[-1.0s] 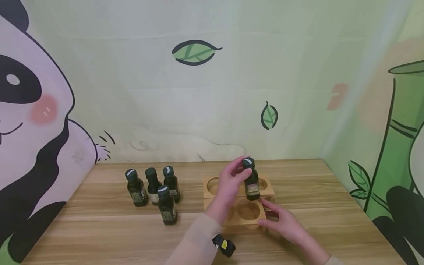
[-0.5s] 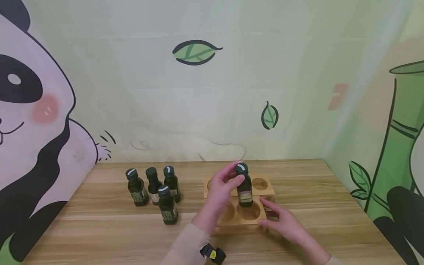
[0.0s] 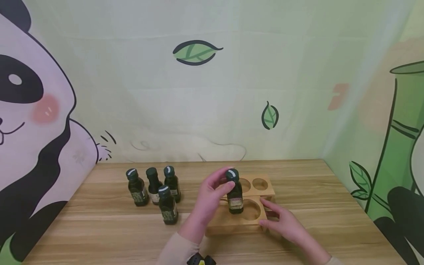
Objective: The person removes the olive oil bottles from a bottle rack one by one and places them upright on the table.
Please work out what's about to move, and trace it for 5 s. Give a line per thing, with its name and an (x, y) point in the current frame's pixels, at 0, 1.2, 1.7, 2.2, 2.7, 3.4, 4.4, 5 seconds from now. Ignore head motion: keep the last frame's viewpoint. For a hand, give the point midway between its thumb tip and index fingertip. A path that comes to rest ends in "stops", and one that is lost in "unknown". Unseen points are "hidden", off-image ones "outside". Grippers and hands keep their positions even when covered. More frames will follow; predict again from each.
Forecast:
dark olive oil bottle: (235, 193) (207, 207) (196, 212) (182, 217) (163, 221) (148, 216) (149, 207) (149, 207)
left hand: (229, 172) (204, 186) (194, 191) (181, 194) (164, 197) (149, 193) (150, 187) (150, 186)

